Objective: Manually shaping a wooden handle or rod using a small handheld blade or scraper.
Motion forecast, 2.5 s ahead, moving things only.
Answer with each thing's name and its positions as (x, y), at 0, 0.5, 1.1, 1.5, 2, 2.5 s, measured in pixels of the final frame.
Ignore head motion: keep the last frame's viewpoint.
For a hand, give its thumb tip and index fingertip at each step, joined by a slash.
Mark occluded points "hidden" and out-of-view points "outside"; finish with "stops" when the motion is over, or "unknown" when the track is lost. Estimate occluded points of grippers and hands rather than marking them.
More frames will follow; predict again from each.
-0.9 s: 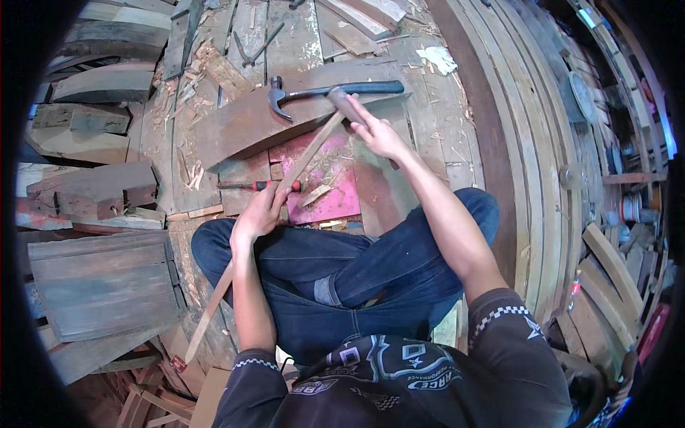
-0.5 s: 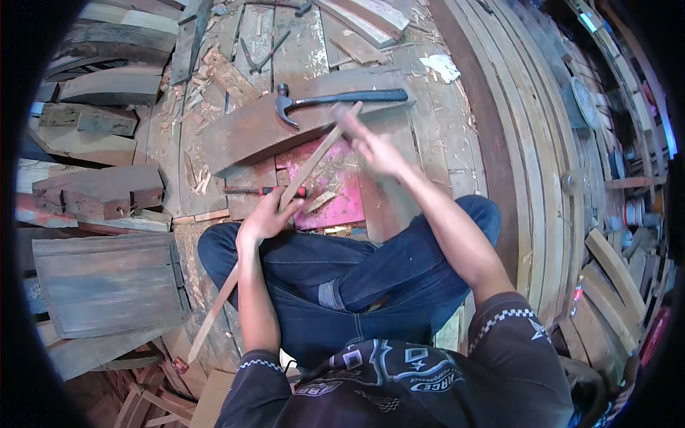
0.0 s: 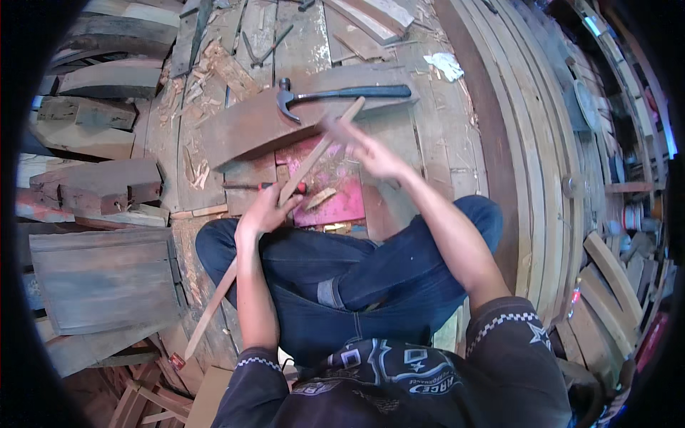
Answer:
small handheld blade: (340, 133) (344, 131) (353, 119) (352, 119) (341, 140) (354, 113)
right hand: (350, 148)/(344, 119) (350, 146)/(345, 118) (355, 134)/(361, 121) (353, 130)/(364, 127) (347, 151)/(356, 143) (354, 126)/(364, 124)

